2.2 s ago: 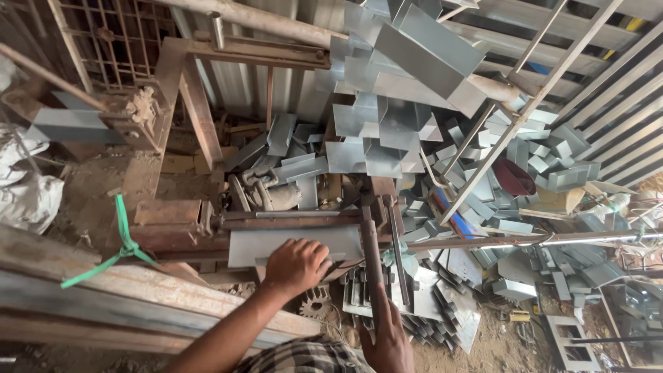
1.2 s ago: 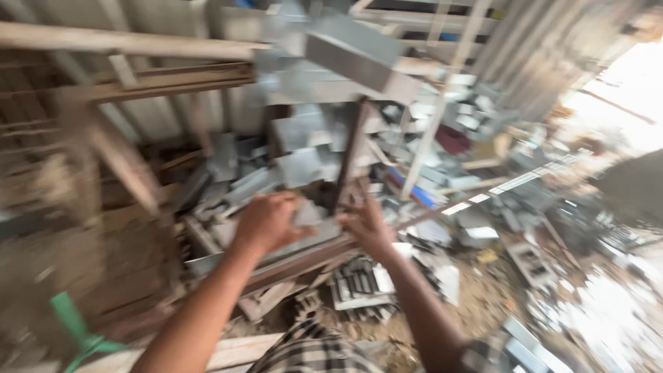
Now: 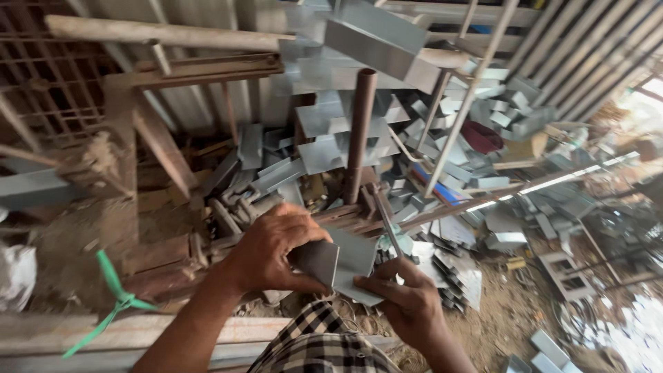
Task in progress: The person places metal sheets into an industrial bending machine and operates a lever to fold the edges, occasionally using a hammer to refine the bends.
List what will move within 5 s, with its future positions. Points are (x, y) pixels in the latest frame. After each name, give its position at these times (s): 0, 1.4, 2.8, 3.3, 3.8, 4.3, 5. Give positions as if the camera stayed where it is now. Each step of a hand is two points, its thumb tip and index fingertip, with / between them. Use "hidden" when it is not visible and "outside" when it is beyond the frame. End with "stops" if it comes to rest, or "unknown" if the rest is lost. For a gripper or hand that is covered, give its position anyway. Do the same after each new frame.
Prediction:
folded galvanized metal sheet: (334, 261) (299, 244) (184, 265) (138, 259) (144, 243) (146, 240) (135, 243)
metal-handled hammer: (386, 225) (386, 225) (392, 214) (375, 251) (268, 224) (247, 242) (267, 247)
left hand: (323, 299)/(324, 243) (281, 276)/(287, 272) (155, 276)/(141, 268) (108, 262)/(108, 239) (110, 248)/(119, 218) (106, 247)/(120, 213) (101, 246)/(108, 213)
right hand: (371, 296)/(359, 277) (371, 332)/(368, 328) (397, 238)/(397, 226) (387, 285)/(382, 275) (295, 248)/(280, 249) (274, 256)/(265, 251) (292, 266)/(284, 261)

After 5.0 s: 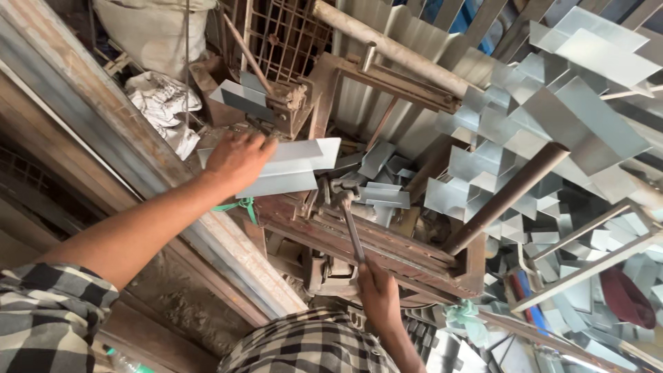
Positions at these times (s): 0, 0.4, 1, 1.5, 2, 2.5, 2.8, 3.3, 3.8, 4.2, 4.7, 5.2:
folded galvanized metal sheet: (275, 166) (291, 181) (296, 203) (282, 196) (269, 176) (272, 179) (272, 177) (271, 179) (288, 218) (288, 235) (292, 234) (305, 177)
metal-handled hammer: (354, 236) (400, 324) (399, 349) (395, 347) (382, 272) (336, 230) (342, 223) (376, 303) (376, 358) (377, 367) (379, 369) (382, 349)
left hand: (257, 153)/(275, 135) (269, 176)/(268, 165) (274, 203)/(280, 188) (257, 196)/(260, 182) (245, 166)/(272, 147) (251, 165)/(272, 147) (252, 168)/(276, 147) (254, 169)/(252, 146) (267, 218)/(271, 199) (269, 234)/(270, 218) (275, 232)/(275, 218) (299, 173)/(305, 142)
right hand: (363, 266)/(358, 258) (395, 358)/(399, 342) (395, 372)/(402, 363) (392, 363)/(400, 354) (388, 309)/(391, 294) (347, 257)/(346, 244) (349, 251)/(350, 242) (379, 331)/(381, 321) (384, 362)/(389, 354) outside/(388, 369) outside/(391, 372) outside/(390, 365)

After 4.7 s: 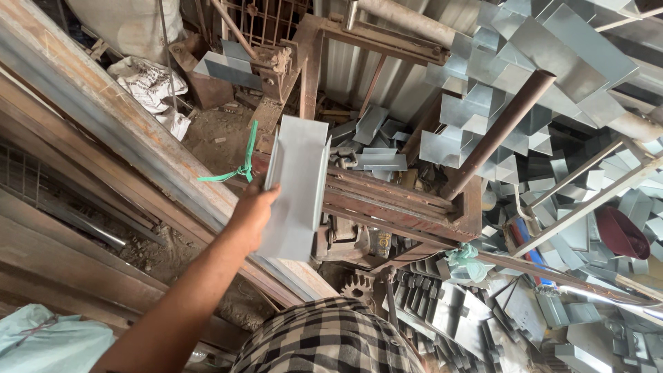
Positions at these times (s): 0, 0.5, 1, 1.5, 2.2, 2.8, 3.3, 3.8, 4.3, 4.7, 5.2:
folded galvanized metal sheet: (294, 188) (299, 133) (312, 137) (314, 135) (313, 134) (286, 140) (297, 172) (304, 192) (357, 195) (390, 213) (383, 224)
metal-handled hammer: (392, 306) (393, 288) (357, 241) (351, 199) (340, 214) (437, 309) (489, 249) (461, 241) (468, 250) stops
left hand: (279, 186)/(277, 176) (293, 130)/(295, 99) (326, 130)/(318, 102) (331, 136)/(316, 113) (333, 135)/(317, 111) (271, 117)/(272, 112) (269, 155)/(276, 152) (276, 179)/(287, 172) (329, 195)/(340, 176) (364, 215)/(369, 192) (362, 210)/(367, 203)
right hand: (398, 320)/(404, 310) (394, 315)/(402, 304) (372, 267)/(369, 254) (361, 229)/(353, 217) (349, 240)/(349, 228) (425, 316)/(439, 308) (484, 280)/(496, 264) (453, 263)/(465, 246) (408, 283)/(422, 256) (386, 286)/(379, 272) (387, 285)/(379, 280)

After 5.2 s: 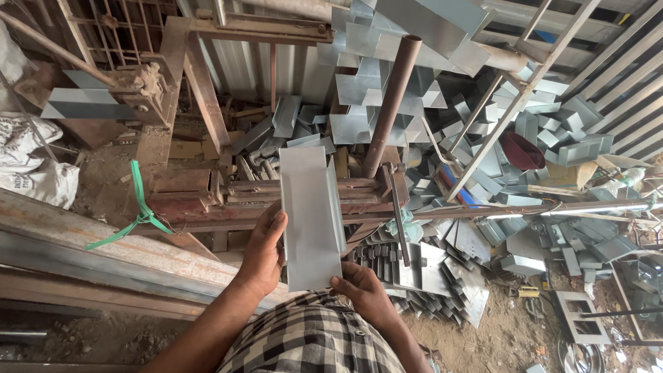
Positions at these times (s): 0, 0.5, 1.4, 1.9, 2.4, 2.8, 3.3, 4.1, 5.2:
folded galvanized metal sheet: (311, 219) (308, 217) (305, 206) (306, 207) (305, 206) (305, 208) (306, 195) (290, 173) (284, 151)
left hand: (283, 214)/(289, 202) (261, 208)/(292, 206) (285, 258)/(291, 252) (288, 262)/(292, 259) (288, 261)/(293, 261) (288, 259)/(294, 259) (275, 250)/(282, 244) (221, 174)/(214, 165) (226, 174)/(224, 169)
right hand: (332, 277)/(325, 273) (329, 265)/(320, 264) (317, 261)/(311, 267) (317, 263)/(312, 267) (318, 261)/(312, 264) (317, 262)/(311, 264) (323, 241)/(314, 242) (309, 218)/(303, 218) (305, 151)/(303, 157)

